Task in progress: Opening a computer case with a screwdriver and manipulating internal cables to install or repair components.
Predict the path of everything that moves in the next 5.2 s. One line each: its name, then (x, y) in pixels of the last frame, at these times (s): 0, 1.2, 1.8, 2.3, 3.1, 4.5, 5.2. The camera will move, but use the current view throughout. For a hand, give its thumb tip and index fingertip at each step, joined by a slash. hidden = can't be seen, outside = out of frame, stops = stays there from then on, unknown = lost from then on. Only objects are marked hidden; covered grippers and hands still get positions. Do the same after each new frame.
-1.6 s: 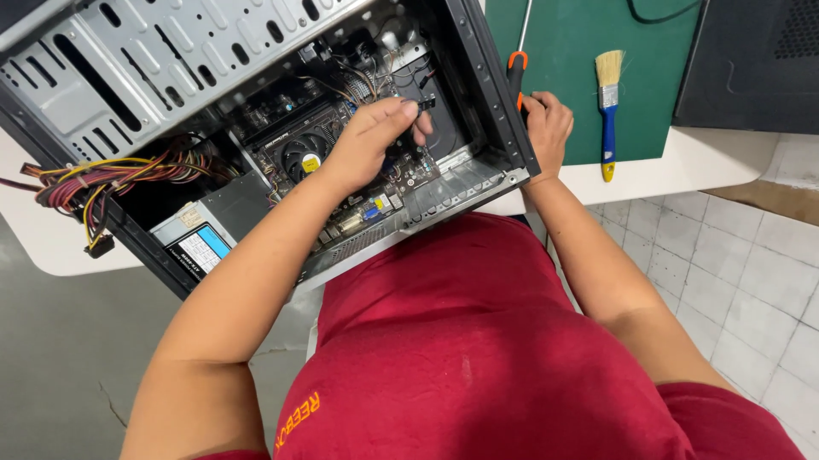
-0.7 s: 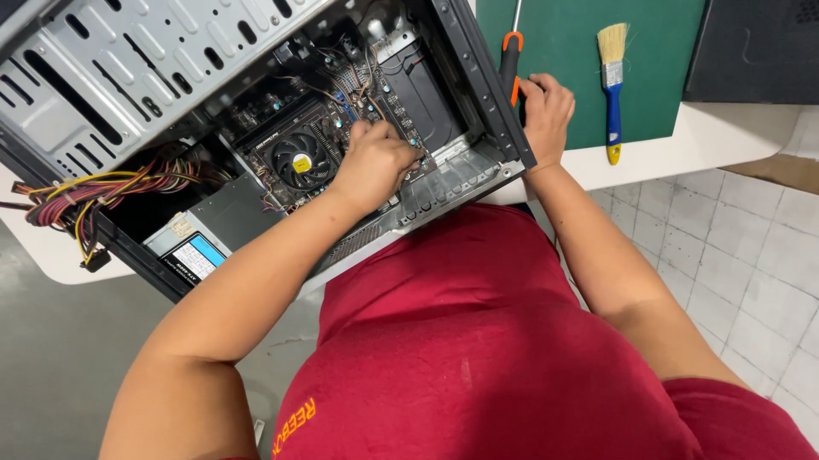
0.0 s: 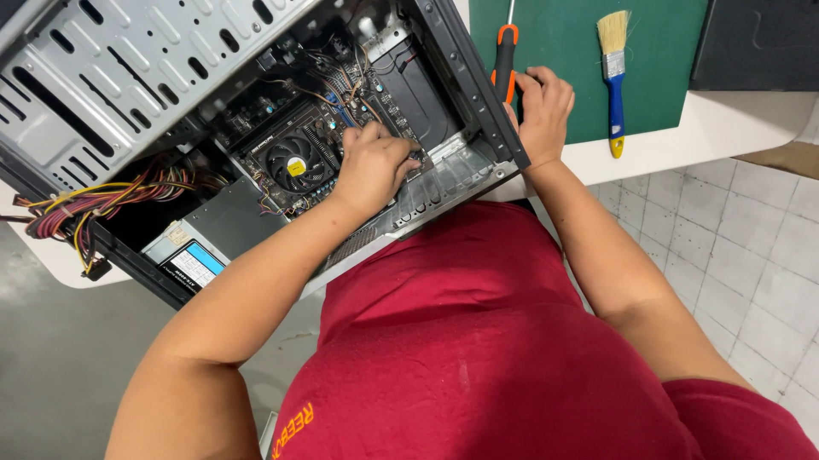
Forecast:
left hand: (419, 163)/(415, 152) (419, 162)/(401, 158) (418, 165)/(402, 156) (419, 166)/(403, 158) (405, 163)/(410, 162) (398, 148)/(389, 139) (392, 144)/(389, 133)

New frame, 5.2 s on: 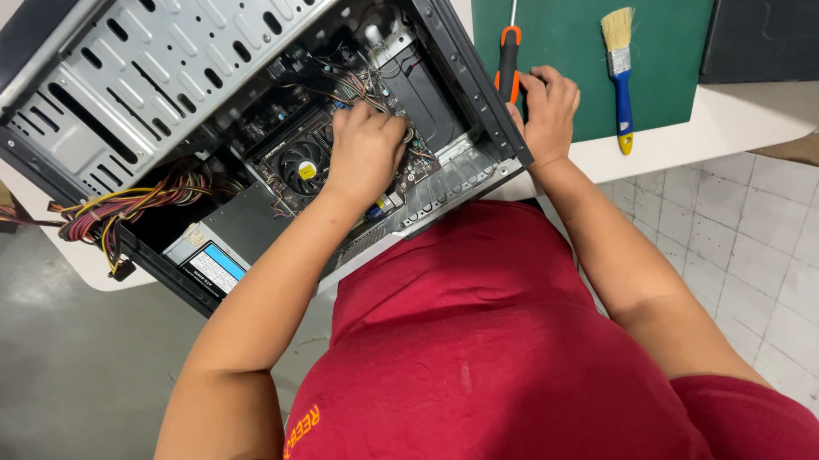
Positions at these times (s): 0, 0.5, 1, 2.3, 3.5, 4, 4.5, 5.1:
bundle of thin multicolored front-panel wires with black connectors: (377, 105) (379, 110) (382, 110) (382, 112) (380, 108) (375, 106) (367, 98) (363, 95)
right hand: (511, 103)/(520, 80) (512, 104)/(521, 80) (515, 105)/(522, 80) (514, 107)/(522, 79) (513, 106)/(521, 78) (514, 107)/(522, 79) (385, 136)/(392, 136) (356, 86)/(368, 86)

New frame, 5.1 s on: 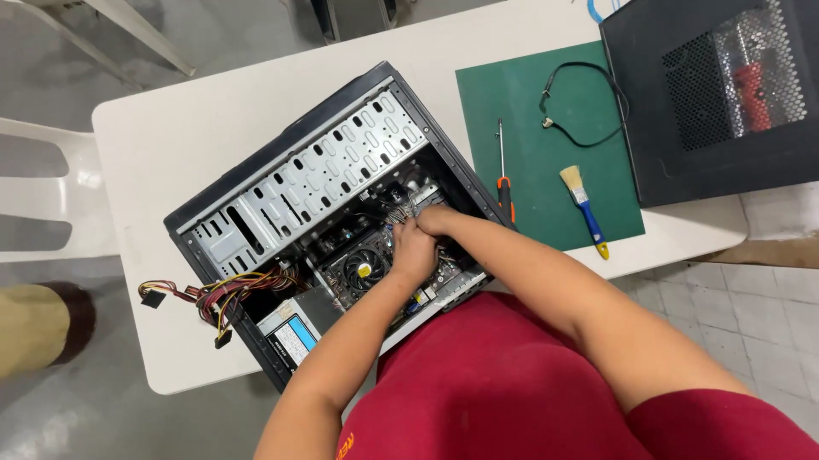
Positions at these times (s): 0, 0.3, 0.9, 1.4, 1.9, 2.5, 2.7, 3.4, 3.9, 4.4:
bundle of thin multicolored front-panel wires with black connectors: (406, 215) (408, 215) (409, 214) (410, 212) (408, 219) (421, 222) (419, 219) (417, 222) stops
left hand: (434, 248)/(433, 245) (436, 247)/(434, 246) (428, 278)/(427, 272) (390, 248)/(386, 236) (406, 239)/(407, 230) (414, 210)/(426, 210) (413, 207)/(417, 215) (418, 219)/(414, 217) (418, 227)/(417, 213) (408, 232)/(415, 219)
right hand: (404, 205)/(411, 207) (413, 206)/(419, 209) (427, 197)/(419, 184) (425, 199)/(426, 191) (427, 222)/(432, 216) (435, 205)/(418, 212) (436, 217)/(418, 212) (426, 225)/(416, 216) (428, 220)/(422, 212) (448, 200)/(443, 181)

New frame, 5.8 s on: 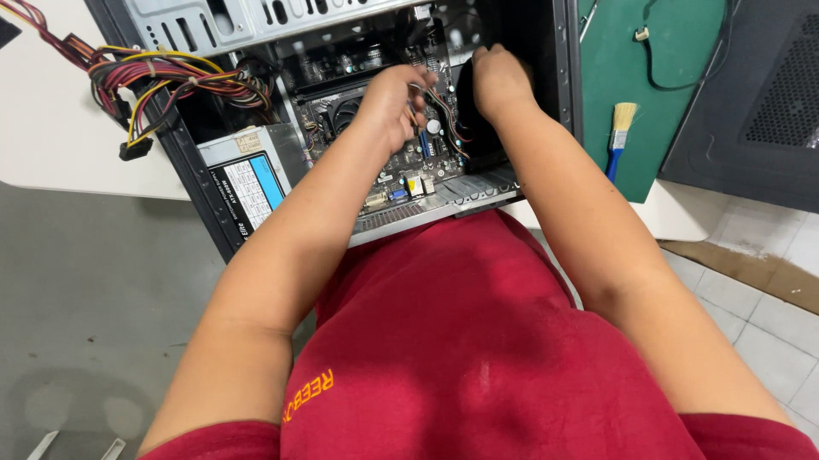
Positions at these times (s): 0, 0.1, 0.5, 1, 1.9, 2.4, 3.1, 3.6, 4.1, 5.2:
bundle of thin multicolored front-panel wires with black connectors: (433, 100) (435, 98) (441, 85) (447, 81) (464, 71) (460, 69) (457, 73) (453, 73) (456, 72) (445, 74)
left hand: (421, 87)/(428, 70) (435, 77)/(438, 76) (442, 85)/(451, 70) (454, 80)/(451, 76) (468, 71)/(468, 71) (454, 38)/(449, 65) (451, 46)/(453, 61) (452, 44)/(456, 46) (438, 34)/(446, 36) (406, 30)/(422, 37)
right hand: (490, 83)/(482, 68) (496, 86)/(485, 78) (470, 70)/(475, 66) (452, 84)/(452, 69) (468, 83)/(474, 78) (467, 84)/(482, 76) (469, 82)/(470, 76) (459, 98)/(463, 90) (469, 82)/(464, 80) (461, 91)/(461, 89)

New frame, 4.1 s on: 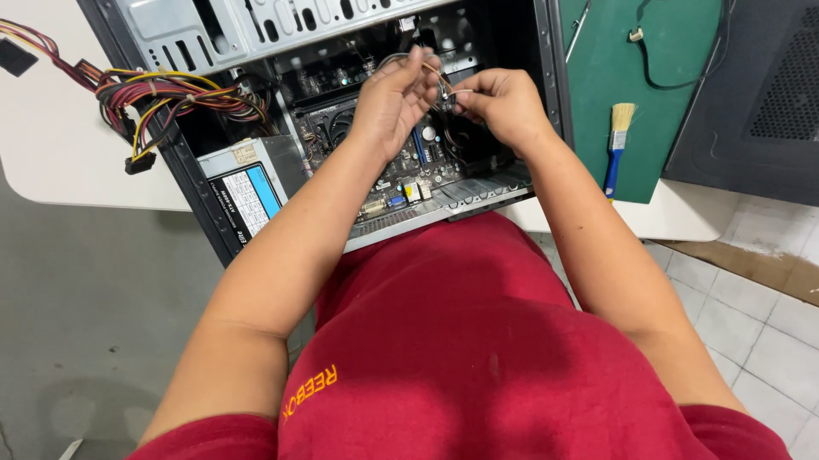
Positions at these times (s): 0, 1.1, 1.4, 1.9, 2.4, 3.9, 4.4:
bundle of thin multicolored front-panel wires with black connectors: (443, 88) (432, 90) (435, 90) (429, 95) (440, 106) (451, 96) (453, 96)
left hand: (422, 53)/(432, 54) (392, 51)/(408, 57) (365, 108)/(353, 119) (442, 124)/(431, 148) (435, 100)/(436, 103) (452, 86)/(450, 85) (454, 90)/(452, 87)
right hand: (457, 96)/(452, 95) (450, 106)/(449, 103) (459, 93)/(458, 87) (452, 100)/(450, 92) (458, 113)/(449, 109) (466, 107)/(460, 106) (467, 103)/(461, 108)

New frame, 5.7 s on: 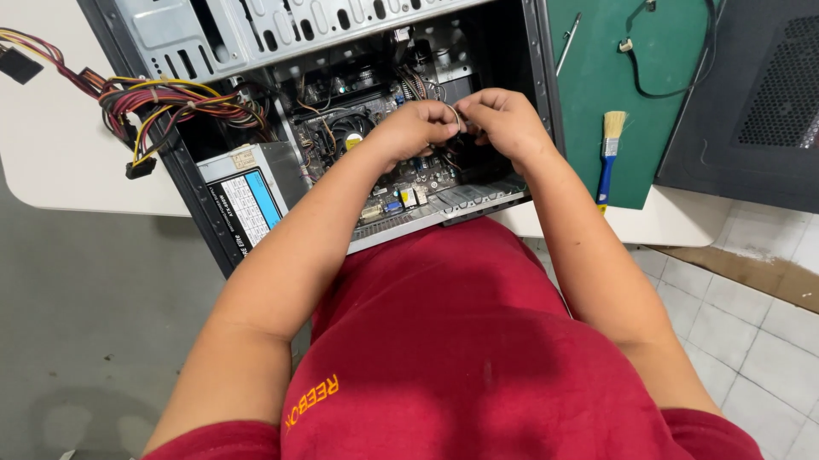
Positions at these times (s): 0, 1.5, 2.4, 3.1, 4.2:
left hand: (457, 130)/(457, 129) (447, 100)/(444, 111) (454, 101)/(451, 107) (445, 113)/(443, 103) (447, 126)/(448, 110)
right hand: (466, 108)/(457, 112) (454, 116)/(458, 120) (455, 125)/(454, 127) (456, 121)/(457, 120) (461, 115)/(461, 108)

